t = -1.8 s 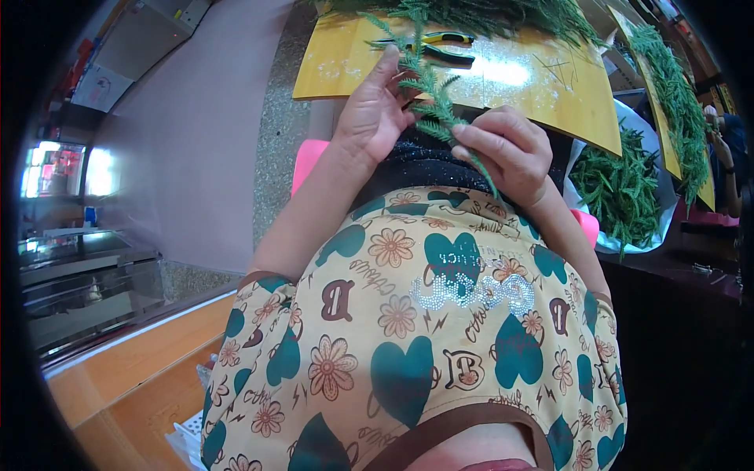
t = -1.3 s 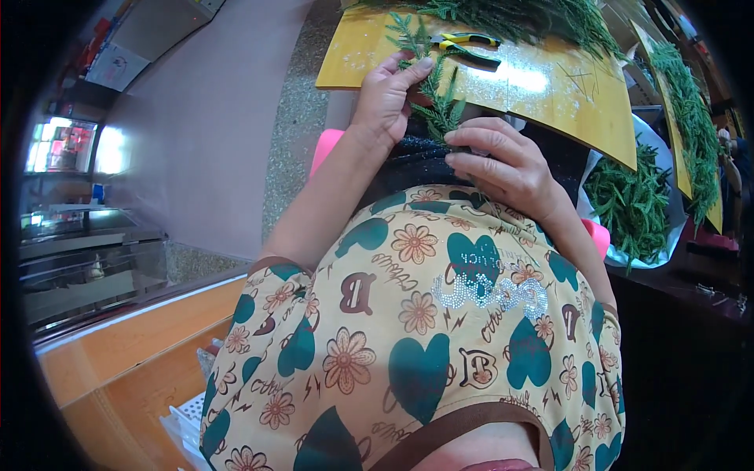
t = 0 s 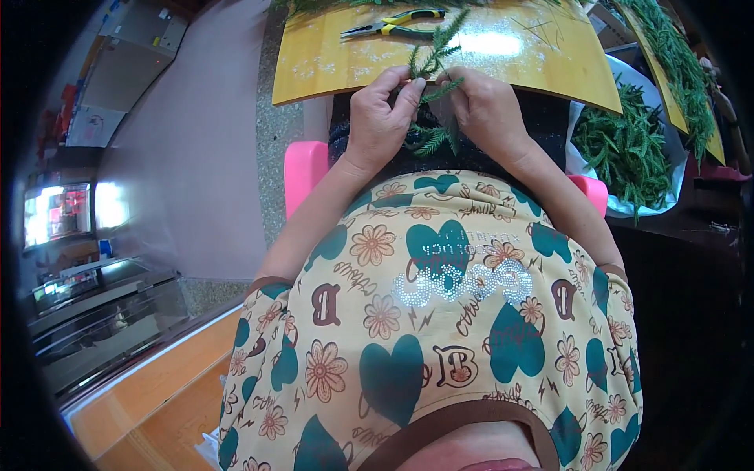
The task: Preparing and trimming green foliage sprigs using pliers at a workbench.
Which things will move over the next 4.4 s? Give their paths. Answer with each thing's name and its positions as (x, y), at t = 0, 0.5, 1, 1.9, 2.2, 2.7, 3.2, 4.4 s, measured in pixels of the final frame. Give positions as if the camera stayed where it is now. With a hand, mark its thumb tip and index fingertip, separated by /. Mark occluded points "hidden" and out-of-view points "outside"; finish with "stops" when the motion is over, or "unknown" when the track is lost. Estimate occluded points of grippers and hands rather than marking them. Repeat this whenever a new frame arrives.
bushy green foliage sprig: (432, 100) (431, 104) (428, 106) (428, 130) (409, 132) (398, 144) (400, 145) (427, 128)
left hand: (419, 85)/(418, 83) (423, 83)/(424, 98) (420, 86)/(420, 89) (417, 90)/(423, 91) (410, 92)/(411, 98) (407, 108)/(402, 119) (406, 111)/(402, 121) (413, 90)/(411, 113)
right hand: (450, 87)/(449, 81) (449, 101)/(446, 88) (451, 98)/(454, 88) (440, 111)/(421, 86) (424, 118)/(419, 94) (418, 133)/(417, 111) (418, 135)/(416, 112) (443, 107)/(437, 83)

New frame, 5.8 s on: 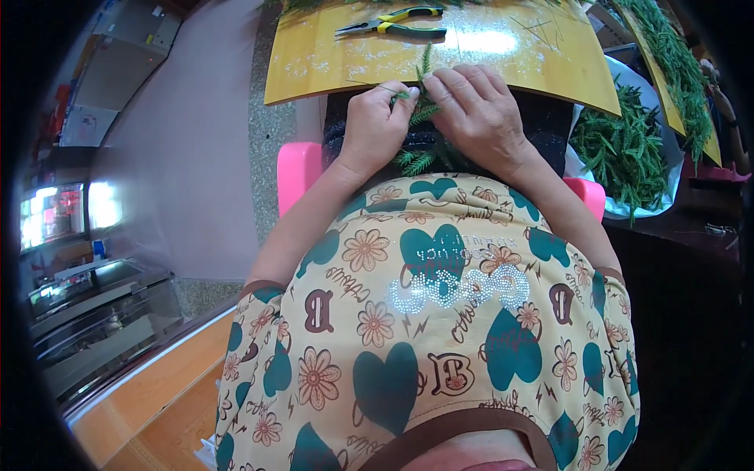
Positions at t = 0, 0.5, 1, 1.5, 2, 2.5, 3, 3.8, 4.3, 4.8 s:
bushy green foliage sprig: (422, 118) (423, 129) (415, 129) (424, 128) (421, 132) (421, 133) (436, 133) (384, 89) (325, 60) (328, 56)
yellow and black pliers: (385, 24) (385, 24) (385, 24) (385, 24) (385, 24) (385, 24) (385, 24) (385, 24) (388, 23) (464, 20)
left hand: (414, 96)/(410, 97) (422, 100)/(423, 96) (413, 87)/(414, 91) (411, 88)/(417, 106) (419, 90)/(422, 111) (423, 92)/(428, 114) (437, 114)/(432, 109) (372, 55)/(374, 61) (303, 46)/(306, 43) (310, 44)/(315, 39)
right hand: (441, 106)/(434, 82) (440, 119)/(432, 115) (435, 107)/(437, 103) (444, 101)/(442, 91) (448, 113)/(449, 102) (449, 115)/(457, 110) (451, 118)/(453, 112) (440, 83)/(438, 114) (420, 35)/(426, 25) (464, 45)/(480, 39)

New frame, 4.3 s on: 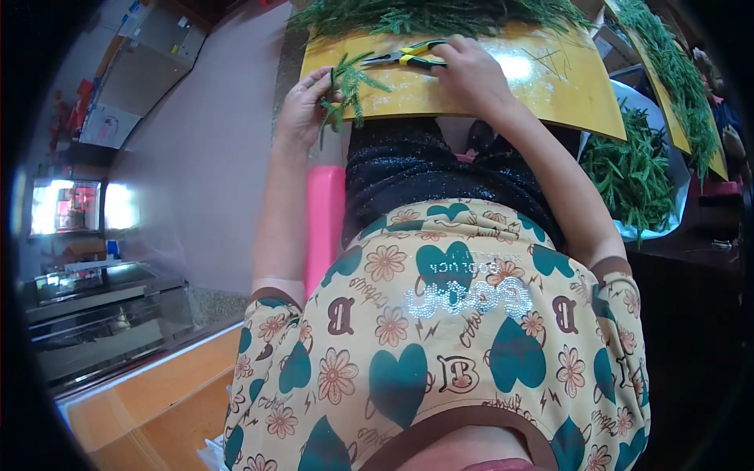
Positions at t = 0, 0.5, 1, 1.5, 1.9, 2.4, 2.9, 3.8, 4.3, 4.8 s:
bushy green foliage sprig: (348, 88) (352, 83) (391, 87) (391, 94) (392, 95) (413, 84) (470, 83) (480, 40) (560, 79) (560, 79)
yellow and black pliers: (406, 55) (476, 53) (491, 59) stops
thin wire scraps: (548, 61) (548, 61) (565, 65) (577, 69) (585, 61) (605, 45) hidden hidden hidden hidden
left hand: (328, 74)/(331, 71) (335, 73)/(339, 68) (372, 72)/(377, 68) (372, 78)/(376, 73) (372, 80)/(375, 76) (392, 68)/(392, 66) (455, 61)/(444, 61) (445, 114)/(452, 113) (447, 125)/(451, 125) (445, 120)/(451, 118)
right hand: (436, 67)/(441, 57) (476, 77)/(491, 70) (502, 63)/(515, 50) (547, 61)/(557, 43) (562, 44)/(575, 30) (591, 33)/(598, 28) (472, 62)/(468, 58) (517, 30)/(519, 46) (563, 30)/(566, 17) (510, 18)/(509, 10)

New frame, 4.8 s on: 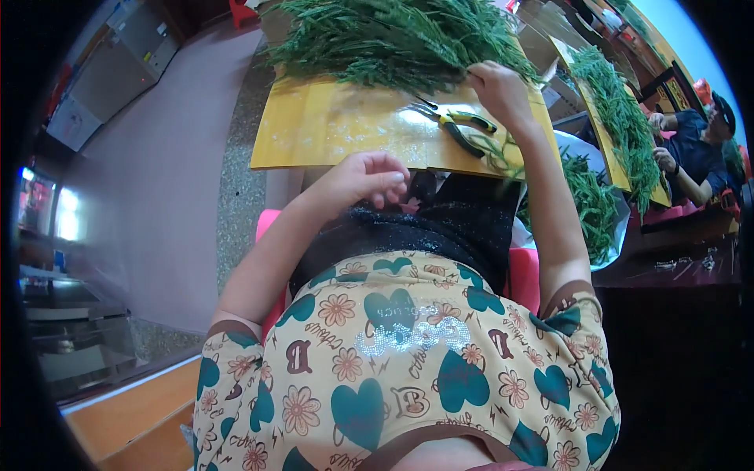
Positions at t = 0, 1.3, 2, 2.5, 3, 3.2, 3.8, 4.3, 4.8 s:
thin green foliage sprig: hidden (360, 122) (379, 117) (407, 116) (381, 148) (373, 156) (360, 159) (383, 167) (396, 169)
left hand: (400, 174)/(405, 172) (319, 105)/(331, 112) (356, 111)/(363, 111) (292, 109)/(313, 113) (361, 118)/(366, 120) (357, 120)/(352, 114) (349, 111)/(348, 107) (382, 128)/(377, 119) (393, 148)/(390, 145)
right hand: (473, 77)/(473, 68) (530, 159)/(525, 144) (465, 105)/(439, 102) (513, 114)/(493, 111) (416, 172)/(408, 169) (399, 202)/(389, 194) (407, 189)/(390, 183) (432, 142)/(415, 136) (409, 155)/(408, 149)

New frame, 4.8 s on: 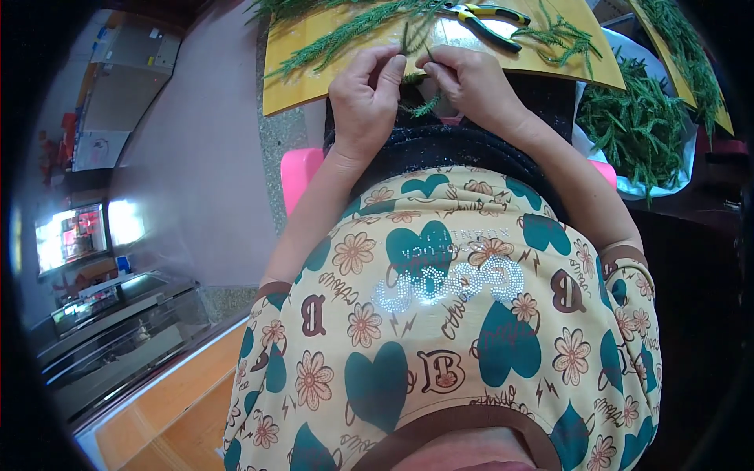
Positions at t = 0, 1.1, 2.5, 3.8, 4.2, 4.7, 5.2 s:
thin green foliage sprig: (415, 85) (411, 88) (418, 102) (420, 106) (423, 108) (416, 97) (413, 96)
left hand: (402, 61)/(398, 59) (402, 67)/(404, 69) (412, 75)/(411, 79) (406, 73)/(419, 97) (415, 79)/(421, 100) (404, 76)/(397, 85) (407, 76)/(398, 89)
right hand: (426, 66)/(424, 60) (438, 75)/(429, 55) (434, 82)/(443, 72) (447, 96)/(442, 80) (435, 95)/(446, 87) (423, 82)/(433, 102) (436, 77)/(422, 52)

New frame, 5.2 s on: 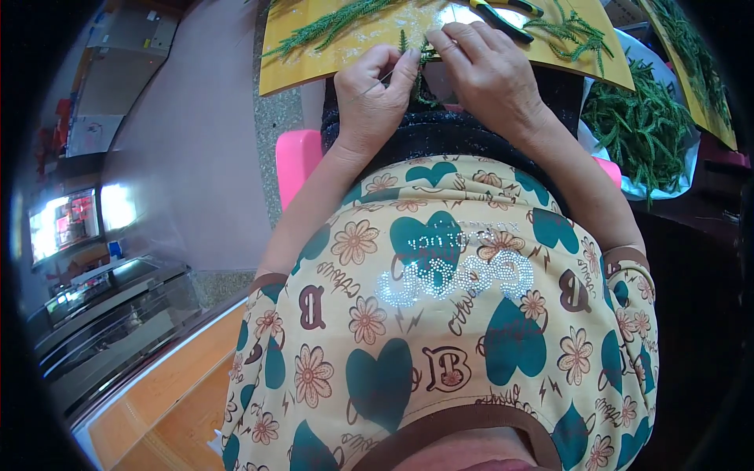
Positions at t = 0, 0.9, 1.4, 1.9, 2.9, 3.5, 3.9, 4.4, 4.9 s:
thin green foliage sprig: (423, 78) (423, 76) (418, 73) (420, 82) (576, 2) (584, 17) stops
long green foliage sprig: (332, 22) (332, 22) (332, 22) (332, 22) (332, 22) (377, 1) outside (450, 28) outside
left hand: (417, 57)/(406, 71) (408, 51)/(416, 69) (404, 44)/(418, 69) (410, 48)/(417, 60) (361, 33)/(363, 28) (349, 14)/(343, 4) (306, 16)/(304, 9) (411, 46)/(419, 49) (406, 47)/(399, 42)
right hand: (447, 60)/(436, 33) (445, 85)/(438, 71) (451, 65)/(441, 44) (439, 72)/(444, 59) (590, 5)/(599, 2) (584, 20)/(598, 15) outside (514, 1)/outside outside

